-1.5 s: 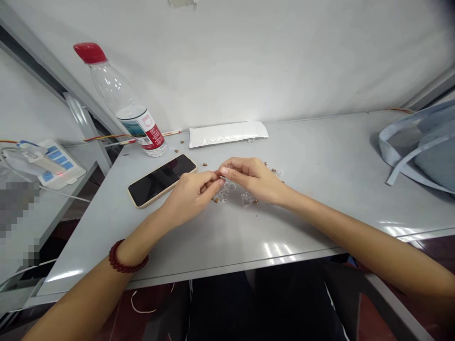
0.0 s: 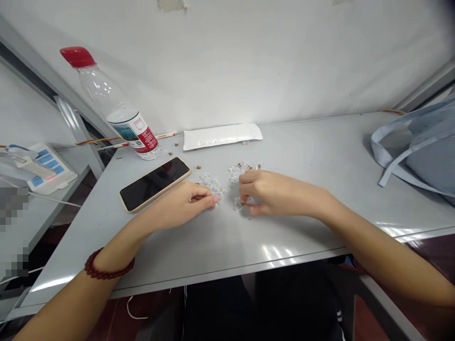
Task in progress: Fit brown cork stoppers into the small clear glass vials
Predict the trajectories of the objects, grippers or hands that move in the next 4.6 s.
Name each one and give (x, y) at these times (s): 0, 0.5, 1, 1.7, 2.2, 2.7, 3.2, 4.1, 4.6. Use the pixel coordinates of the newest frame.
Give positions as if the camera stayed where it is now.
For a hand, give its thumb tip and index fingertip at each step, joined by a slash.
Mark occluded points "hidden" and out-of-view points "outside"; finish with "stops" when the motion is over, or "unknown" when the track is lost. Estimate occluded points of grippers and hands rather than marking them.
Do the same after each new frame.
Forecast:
left hand: (218, 199)/(202, 214) (207, 191)/(187, 205) (214, 192)/(196, 208) (224, 192)/(209, 209) (208, 198)/(186, 206) (212, 194)/(194, 208) (226, 196)/(212, 216) (224, 193)/(216, 212) (216, 188)/(211, 202)
right hand: (249, 206)/(251, 210) (241, 185)/(242, 188) (255, 190)/(253, 196) (224, 198)/(224, 197) (239, 187)/(237, 188) (268, 192)/(264, 194) (237, 201)/(235, 201) (223, 198)/(225, 198) (224, 196)/(224, 194)

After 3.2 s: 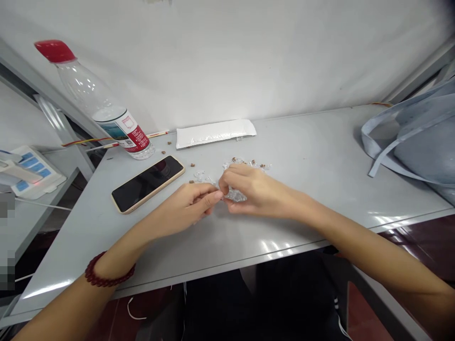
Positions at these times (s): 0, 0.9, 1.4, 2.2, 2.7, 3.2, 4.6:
small clear glass vial: hidden hidden hidden (242, 190) (221, 188) (220, 189) hidden
left hand: (220, 193)/(206, 214) (217, 190)/(210, 209) (210, 185)/(205, 199) (214, 192)/(206, 206) (224, 194)/(218, 212) (224, 198)/(223, 203) (202, 196)/(182, 205)
right hand: (231, 197)/(228, 197) (216, 195)/(218, 195) (217, 193)/(218, 190) (251, 196)/(245, 195) (222, 194)/(217, 190) (219, 190)/(224, 187) (275, 185)/(269, 182)

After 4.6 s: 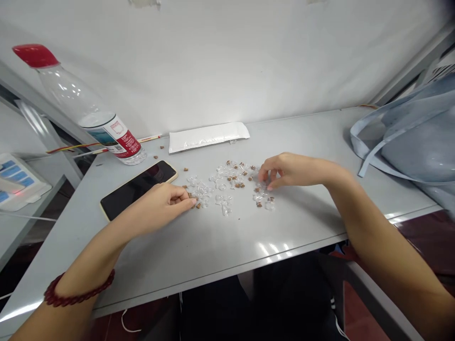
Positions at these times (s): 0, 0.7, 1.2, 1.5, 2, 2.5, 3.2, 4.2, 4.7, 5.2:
left hand: (195, 201)/(174, 212) (201, 203)/(178, 213) (242, 200)/(243, 188) (246, 190)/(246, 190) (241, 189)/(240, 190) (240, 180)/(238, 180) (237, 187)/(238, 192) (230, 164)/(233, 176) (222, 162)/(212, 177) (244, 185)/(238, 197)
right hand: (269, 187)/(263, 185) (247, 189)/(242, 187) (244, 177)/(237, 180) (258, 176)/(249, 186) (252, 187)/(249, 190) (247, 180)/(243, 181) (247, 178)/(241, 180) (245, 176)/(237, 174) (247, 180)/(243, 180) (268, 214)/(273, 205)

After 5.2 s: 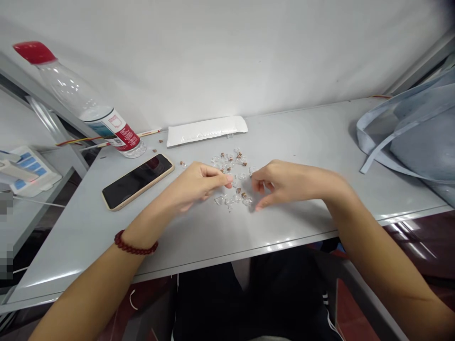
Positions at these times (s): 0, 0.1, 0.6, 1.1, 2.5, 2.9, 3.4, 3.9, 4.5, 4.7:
small clear glass vial: hidden (259, 203) (240, 179) (230, 175) hidden hidden hidden hidden hidden hidden
left hand: (233, 178)/(227, 190) (239, 185)/(231, 197) (247, 177)/(236, 199) (230, 166)/(219, 188) (223, 168)/(203, 186) (214, 159)/(216, 174) (241, 189)/(236, 212) (235, 166)/(221, 190) (217, 161)/(210, 176) (214, 163)/(214, 170)
right hand: (256, 208)/(263, 199) (262, 207)/(260, 200) (241, 181)/(239, 177) (242, 172)/(236, 178) (237, 182)/(233, 187) (229, 187)/(244, 187) (244, 189)/(246, 196) (234, 180)/(232, 180) (241, 171)/(241, 175) (253, 168)/(253, 165)

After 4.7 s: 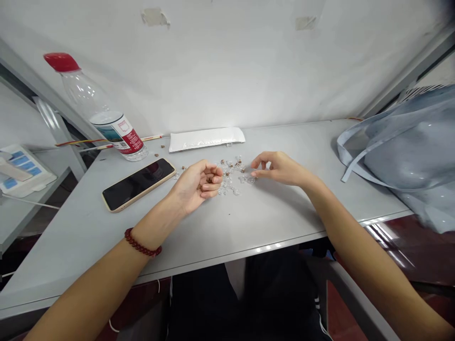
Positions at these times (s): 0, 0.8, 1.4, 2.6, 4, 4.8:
handful of brown cork stoppers: (207, 177) (225, 192) hidden hidden hidden hidden
left hand: (217, 168)/(218, 174) (237, 169)/(246, 187) (231, 177)/(225, 191) (224, 166)/(217, 181) (218, 165)/(219, 182) (219, 171)/(204, 184)
right hand: (251, 174)/(251, 172) (242, 171)/(243, 170) (244, 176)/(236, 181) (230, 174)/(223, 173) (230, 173)/(226, 174) (229, 177)/(227, 176)

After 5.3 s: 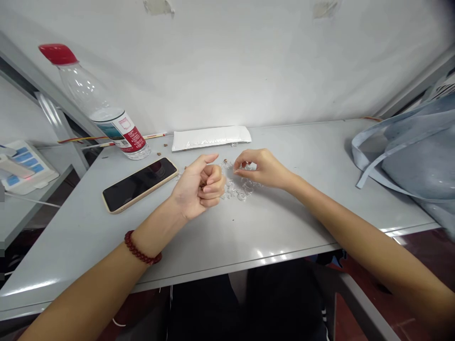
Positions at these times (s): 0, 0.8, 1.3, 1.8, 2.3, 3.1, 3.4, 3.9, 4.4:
handful of brown cork stoppers: hidden hidden hidden hidden (206, 184) (217, 188) stops
small clear glass vial: hidden hidden hidden hidden (246, 163) (234, 167) (234, 171) hidden hidden
left hand: (217, 158)/(205, 181) (222, 165)/(219, 179) (225, 163)/(216, 182) (223, 165)/(214, 185) (220, 167)/(219, 177) (232, 167)/(239, 182) (236, 171)/(240, 185) (223, 174)/(229, 181) (230, 173)/(225, 185)
right hand: (238, 172)/(235, 173) (232, 167)/(226, 165) (229, 173)/(227, 169) (231, 169)/(229, 173) (252, 164)/(248, 166) (237, 165)/(237, 164) (234, 167)/(237, 165) (244, 167)/(244, 169) (250, 165)/(245, 163)

